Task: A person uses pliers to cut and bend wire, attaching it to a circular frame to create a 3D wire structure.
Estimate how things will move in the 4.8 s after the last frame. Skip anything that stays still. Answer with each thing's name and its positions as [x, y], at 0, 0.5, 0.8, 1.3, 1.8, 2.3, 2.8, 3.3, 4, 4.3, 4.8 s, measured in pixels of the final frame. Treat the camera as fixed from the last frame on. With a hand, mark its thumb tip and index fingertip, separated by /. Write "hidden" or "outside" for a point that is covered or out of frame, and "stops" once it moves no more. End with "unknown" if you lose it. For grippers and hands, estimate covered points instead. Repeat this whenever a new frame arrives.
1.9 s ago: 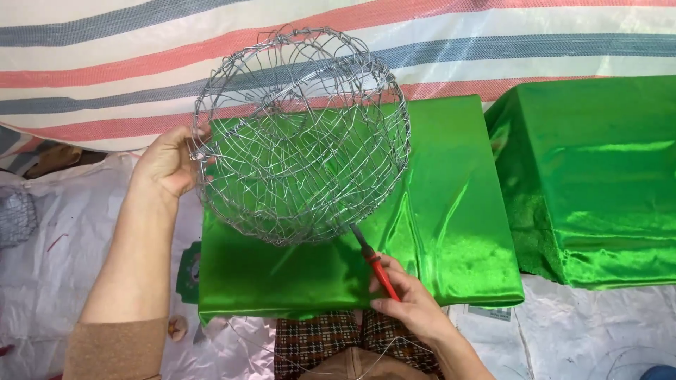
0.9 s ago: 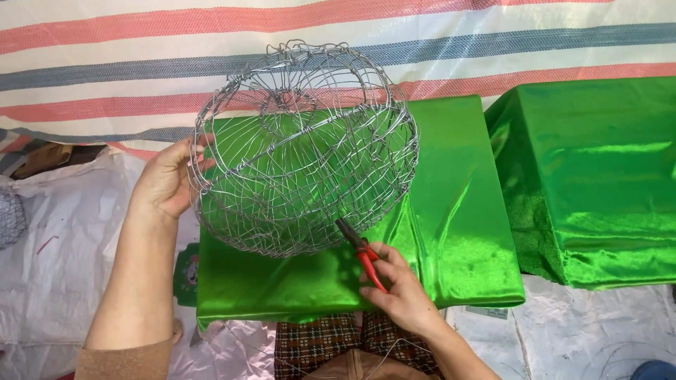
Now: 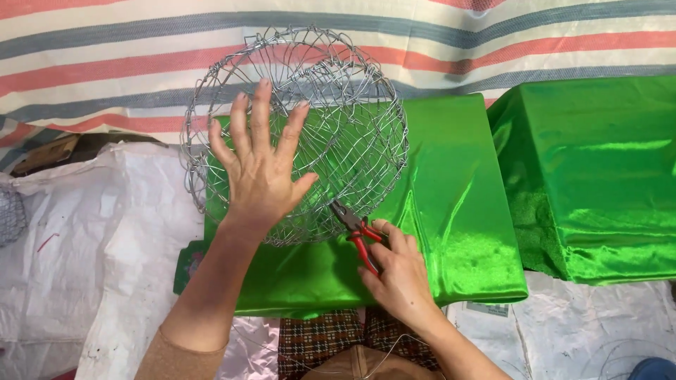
round silver wire basket frame: [296, 136] [300, 135] [301, 134] [298, 136] [304, 141] [305, 141] [301, 141] [288, 144] stops
red-handled pliers: [356, 229] [355, 222] [354, 220] [363, 241] [372, 236] [366, 247] [354, 245] [357, 248] [349, 238] stops
left hand: [314, 174]/[303, 102] [314, 182]/[313, 109] [320, 183]/[309, 104] [315, 187]/[310, 108] [318, 194]/[318, 128] [318, 195]/[318, 135] [317, 199]/[302, 141] [310, 206]/[265, 144] [306, 208]/[267, 151] [306, 207]/[273, 152] [312, 208]/[274, 154]
right hand: [366, 270]/[369, 260] [372, 260]/[373, 239] [369, 256]/[376, 246] [366, 281]/[366, 278] [371, 276]/[367, 270] [372, 282]/[369, 277] [361, 275]/[353, 273] [356, 295]/[358, 289] [352, 277]/[361, 265] [352, 286]/[355, 260] [353, 289]/[353, 257]

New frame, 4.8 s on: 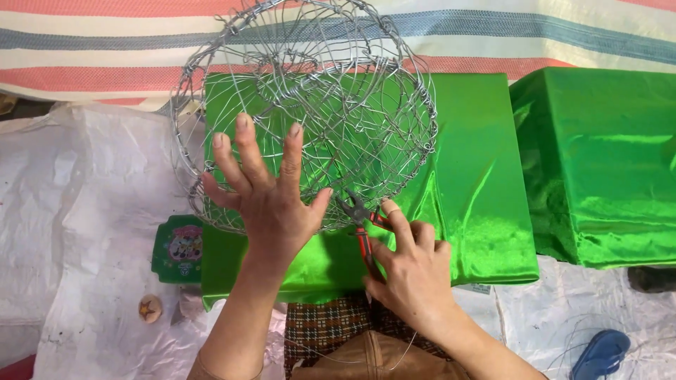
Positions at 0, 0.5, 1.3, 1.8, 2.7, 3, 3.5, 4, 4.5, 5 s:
round silver wire basket frame: [304, 113] [301, 114] [302, 114] [307, 115] [284, 118] [280, 120] [291, 125] [290, 126] [295, 126] [303, 122]
red-handled pliers: [363, 220] [362, 220] [367, 235] [371, 235] [358, 219] [359, 209] [366, 218] [354, 231] [344, 235] [347, 230]
left hand: [328, 189]/[299, 127] [325, 188]/[295, 125] [320, 187]/[290, 130] [324, 190]/[302, 133] [301, 188]/[286, 132] [299, 176]/[279, 124] [302, 180]/[283, 131] [300, 181]/[287, 134] [302, 187]/[297, 139] [300, 186]/[299, 142]
right hand: [372, 276]/[373, 243] [381, 267]/[386, 250] [376, 291]/[368, 285] [383, 276]/[373, 274] [373, 244]/[365, 250] [374, 243]/[375, 251] [376, 237]/[369, 243] [372, 274]/[356, 264] [346, 272]/[335, 260] [340, 275]/[331, 251]

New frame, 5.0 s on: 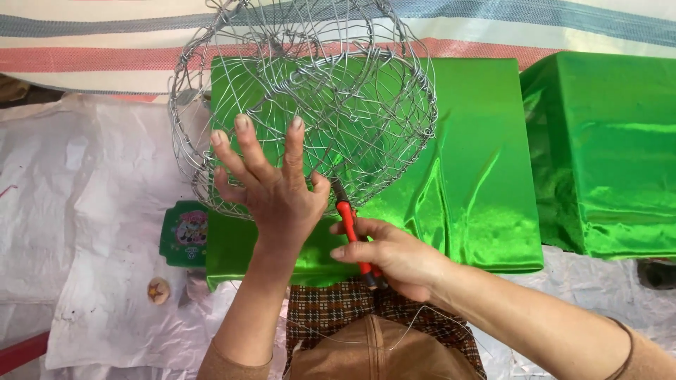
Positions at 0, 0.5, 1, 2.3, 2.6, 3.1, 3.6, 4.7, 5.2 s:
red-handled pliers: [345, 212] [355, 216] [358, 210] [416, 212] [390, 209] [460, 193] [440, 180] [457, 190] [457, 190]
left hand: [300, 170]/[297, 119] [305, 167]/[293, 111] [335, 159]/[360, 108] [335, 178]/[328, 172] [335, 172]/[331, 176] [332, 174]/[332, 177] stops
right hand: [337, 255]/[329, 235] [369, 267]/[355, 251] [373, 263]/[361, 249] [418, 277]/[418, 253] [409, 257]/[411, 242] [449, 230]/[459, 228] [427, 195]/[442, 186] [361, 162]/[369, 160] [389, 166]/[396, 147]

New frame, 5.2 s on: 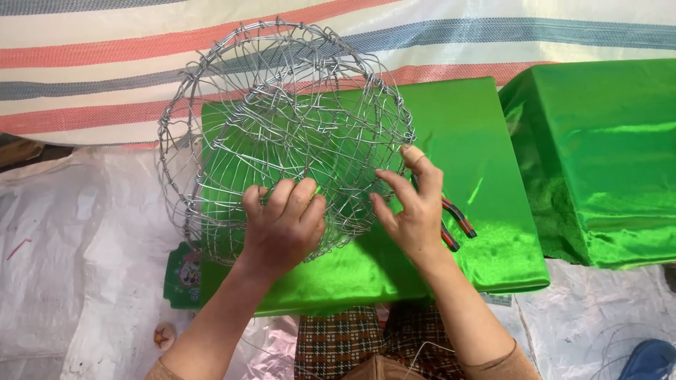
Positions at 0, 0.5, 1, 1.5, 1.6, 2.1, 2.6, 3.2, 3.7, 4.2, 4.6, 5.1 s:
round silver wire basket frame: [285, 141] [286, 143] [285, 141] [291, 141] [290, 140] [287, 125] [287, 124] [288, 124] [286, 125] [309, 134] [334, 180] [321, 188]
left hand: [312, 202]/[314, 201] [312, 206]/[316, 203] [313, 202]/[318, 194] [317, 204]/[319, 201] [315, 206]/[319, 202] [259, 180]/[215, 144] [264, 181]/[224, 147] [265, 182]/[220, 148] [212, 179]/[150, 152] [251, 213]/[223, 181] [262, 267]/[267, 270] [263, 263]/[283, 243]
right hand: [372, 188]/[376, 169] [347, 186]/[364, 162] [355, 170]/[364, 164] [355, 184]/[397, 136] [369, 176]/[406, 132] [371, 161]/[387, 126] [365, 183]/[397, 143] [374, 184]/[404, 150] [417, 109]/[412, 100] [453, 134]/[415, 132] [392, 168]/[387, 155] [395, 145]/[387, 128]

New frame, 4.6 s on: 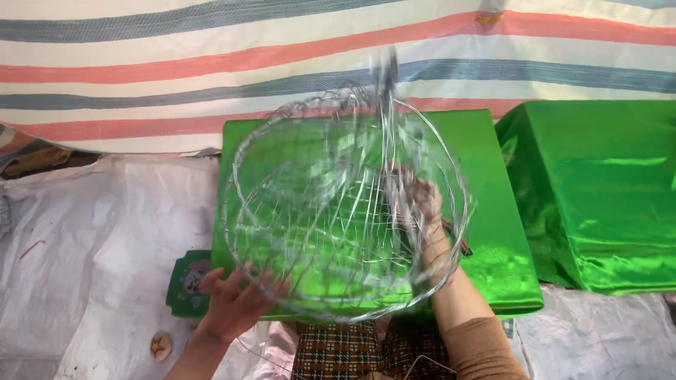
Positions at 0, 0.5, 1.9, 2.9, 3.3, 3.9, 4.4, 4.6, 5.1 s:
round silver wire basket frame: [346, 203] [333, 209] [345, 196] [341, 204] [348, 208] [352, 211] [356, 203] stops
left hand: [274, 281]/[280, 284] [274, 277]/[294, 259] [332, 173]/[320, 148] [353, 162]/[352, 152] [342, 162]/[344, 154] [309, 186]/[305, 148] [312, 182]/[305, 142] stops
right hand: [401, 194]/[397, 182] [405, 173]/[398, 157] [437, 244]/[445, 234] [404, 298]/[403, 288] [389, 308]/[386, 290] [389, 292]/[383, 266] [347, 235]/[342, 222] [336, 200]/[344, 189] [357, 166]/[340, 152]

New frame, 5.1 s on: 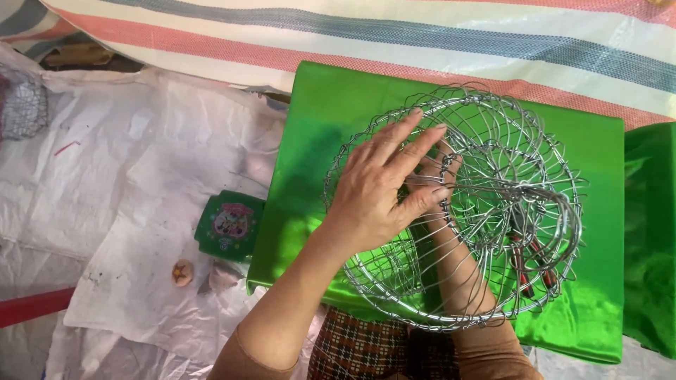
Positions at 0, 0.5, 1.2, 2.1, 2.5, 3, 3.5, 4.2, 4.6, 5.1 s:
round silver wire basket frame: [454, 208] [452, 209] [450, 215] [457, 211] [452, 211] [437, 207] [446, 209] [452, 209] stops
left hand: [445, 191]/[441, 130] [446, 194]/[439, 131] [446, 194]/[440, 135] [445, 194]/[441, 135] [413, 186]/[407, 125] [314, 160]/[330, 147] [374, 277]/[340, 194] [376, 282]/[356, 214] stops
right hand: [446, 156]/[426, 135] [422, 157]/[415, 139] [407, 169]/[406, 156] [440, 176]/[423, 152] [422, 229]/[413, 212] [438, 329]/[433, 302] [412, 246]/[412, 230] [379, 177]/[386, 173] [383, 174]/[388, 161] [387, 167]/[381, 152]

